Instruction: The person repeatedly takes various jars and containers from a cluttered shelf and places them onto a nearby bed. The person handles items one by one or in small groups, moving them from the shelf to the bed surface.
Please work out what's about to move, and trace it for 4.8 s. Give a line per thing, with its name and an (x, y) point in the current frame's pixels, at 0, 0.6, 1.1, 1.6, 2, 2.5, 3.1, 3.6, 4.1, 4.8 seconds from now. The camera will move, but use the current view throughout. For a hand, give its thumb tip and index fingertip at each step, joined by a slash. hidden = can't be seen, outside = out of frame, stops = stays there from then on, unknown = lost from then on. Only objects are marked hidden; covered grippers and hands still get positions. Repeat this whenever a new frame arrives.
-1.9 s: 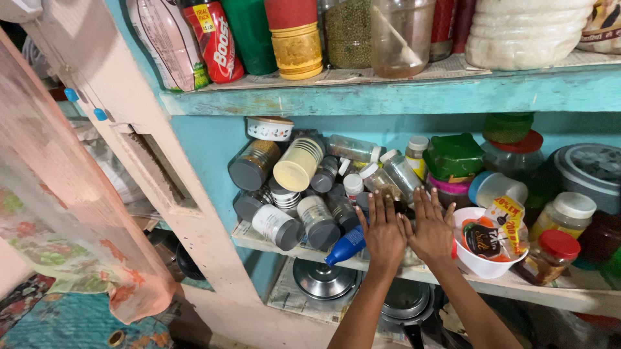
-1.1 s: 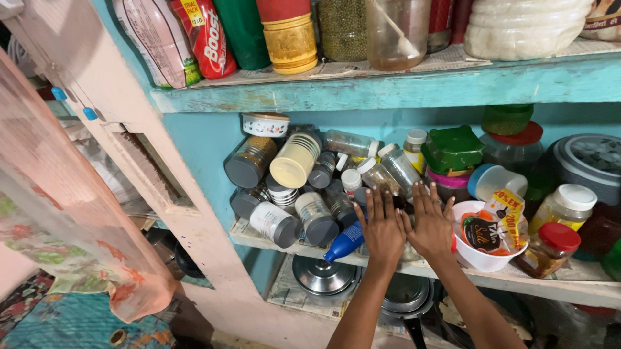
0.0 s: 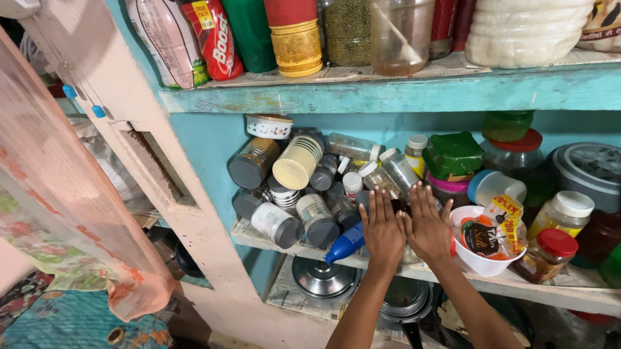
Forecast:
blue plastic bottle: (345, 243) (345, 243) (358, 240) (355, 235) (354, 230) (362, 234) (361, 221) (361, 219) (360, 232) (278, 263)
red-lidded jar of garlic: (410, 252) (410, 252) (410, 252) (410, 252) (404, 252) (403, 249) (399, 235) (394, 241) (393, 246) (274, 280)
left hand: (399, 211)/(384, 192) (387, 245)/(368, 224) (345, 261)/(334, 245) (342, 256)/(331, 244) (340, 235)/(330, 227) (364, 206)/(359, 187) (371, 222)/(353, 189) (371, 228)/(349, 211) (371, 243)/(346, 224) (297, 270)/(274, 254)
right hand: (404, 212)/(416, 186) (404, 216)/(415, 189) (406, 237)/(408, 208) (406, 254)/(407, 223) (404, 264)/(405, 223) (424, 258)/(409, 221) (405, 238)/(379, 228) (412, 251)/(389, 224) (378, 254)/(396, 226) (296, 279)/(309, 254)

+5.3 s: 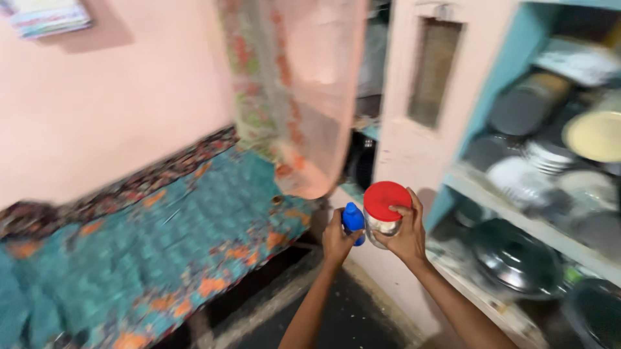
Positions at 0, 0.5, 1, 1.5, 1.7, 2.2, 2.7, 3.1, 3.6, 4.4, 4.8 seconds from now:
blue plastic bottle: (353, 222) (274, 225) (261, 237) (257, 228) (256, 227) (260, 224) (263, 224) (265, 219) (268, 213) stops
red-lidded jar of garlic: (386, 210) (299, 205) (283, 216) (264, 207) (265, 212) (267, 213) (271, 214) (271, 211) (282, 202) stops
left hand: (363, 232)/(346, 211) (282, 229)/(267, 220) (266, 239)/(253, 232) (263, 228)/(251, 224) (258, 228)/(248, 224) (262, 224)/(257, 219) (264, 224)/(260, 219) (268, 224)/(256, 210) (274, 198)/(258, 187) (371, 178)/(357, 154) (474, 174)/(470, 145)
right hand: (374, 232)/(395, 205) (298, 222)/(303, 199) (283, 230)/(285, 211) (261, 219)/(266, 203) (268, 221)/(268, 209) (273, 224)/(269, 212) (276, 226)/(272, 213) (278, 224)/(270, 208) (280, 208)/(271, 186) (376, 177)/(380, 147) (487, 165)/(502, 140)

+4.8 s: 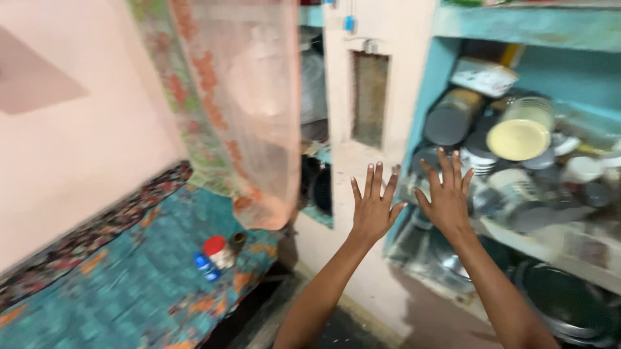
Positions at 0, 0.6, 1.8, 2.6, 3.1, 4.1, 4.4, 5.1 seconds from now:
grey-lidded jar of white powder: hidden (470, 195) (463, 181) (463, 180) (465, 187) stops
grey-lidded jar of off-white powder: (519, 199) (533, 201) (515, 200) (506, 195) (512, 199) stops
left hand: (405, 204)/(395, 173) (457, 215)/(495, 192) (477, 199)/(446, 167) (478, 202)/(439, 165) (518, 222)/(491, 188) (527, 224)/(495, 185) stops
right hand: (416, 191)/(424, 164) (524, 186)/(551, 156) (500, 226)/(533, 197) (494, 210)/(528, 171) (514, 226)/(538, 188) (512, 179)/(541, 189) (509, 209)/(506, 178) (511, 216)/(490, 171)

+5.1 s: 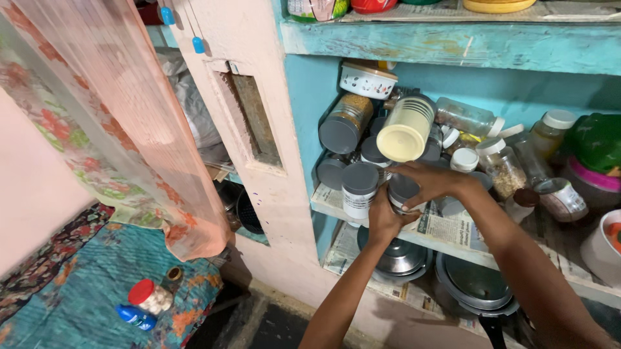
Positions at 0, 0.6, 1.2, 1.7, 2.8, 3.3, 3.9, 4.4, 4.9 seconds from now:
left hand: (421, 216)/(392, 181) (422, 214)/(393, 182) (419, 214)/(391, 188) (377, 199)/(344, 176) (378, 203)/(344, 179) (369, 194)/(344, 180) (364, 194)/(352, 185) (374, 202)/(342, 176) (377, 203)/(345, 181)
right hand: (405, 210)/(386, 168) (395, 201)/(397, 168) (390, 190)/(408, 166) (360, 191)/(361, 161) (344, 193)/(343, 168) (342, 185)/(346, 164) (339, 187)/(350, 156) (404, 206)/(437, 180) (387, 208)/(416, 179)

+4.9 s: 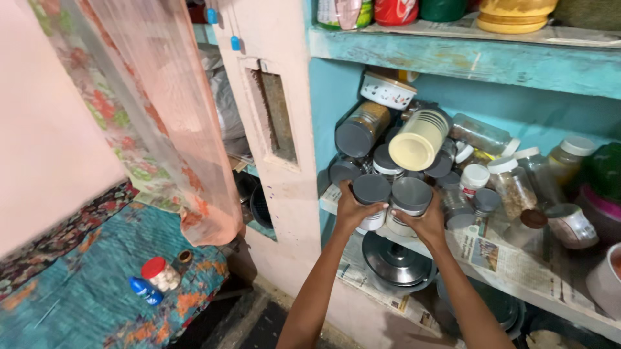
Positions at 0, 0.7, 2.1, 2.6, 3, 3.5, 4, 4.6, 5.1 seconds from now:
grey-lidded jar of white powder: (371, 200) (271, 230) (128, 333) (128, 328) (136, 327) (112, 319) stops
grey-lidded jar of off-white powder: (408, 205) (309, 211) (138, 307) (138, 306) (143, 307) (129, 297) stops
left hand: (385, 204)/(356, 181) (280, 235)/(262, 211) (142, 328)/(111, 338) (141, 329)/(112, 332) (150, 327)/(120, 330) (124, 308)/(99, 311) (116, 276)/(87, 272) (200, 220)/(179, 199) (317, 205)/(307, 177)
right hand: (394, 212)/(426, 187) (294, 222)/(317, 191) (142, 317)/(130, 293) (140, 317)/(131, 293) (143, 317)/(137, 294) (136, 299)/(119, 280) (144, 266)/(135, 241) (206, 228)/(205, 198) (334, 195)/(344, 174)

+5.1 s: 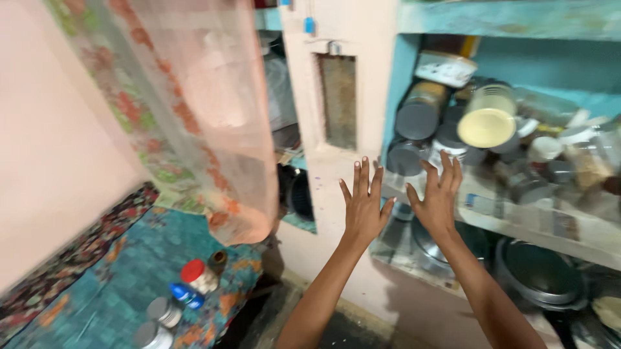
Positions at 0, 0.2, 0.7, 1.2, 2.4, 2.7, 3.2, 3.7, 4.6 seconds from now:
large striped jar of pale yellow flour: (488, 117) (488, 117) (488, 117) (495, 113) (470, 174) (471, 176) (470, 175) (464, 179) (299, 249)
small clear jar with grey lid: (507, 142) (507, 142) (507, 142) (507, 142) (507, 142) (503, 141) (558, 158) (519, 192) (330, 233)
left hand: (394, 199)/(379, 168) (440, 194)/(427, 162) (512, 168)/(494, 131) (514, 141)/(494, 104) (487, 197)/(461, 161) (488, 198)/(463, 164) (486, 198)/(460, 164) (483, 200)/(454, 169) (316, 266)/(278, 248)
right hand: (409, 186)/(423, 162) (461, 183)/(481, 158) (511, 185)/(531, 156) (503, 157)/(490, 154) (506, 172)/(526, 155) (503, 160)/(523, 129) (545, 170)/(573, 130) (507, 208)/(522, 176) (325, 251)/(324, 219)

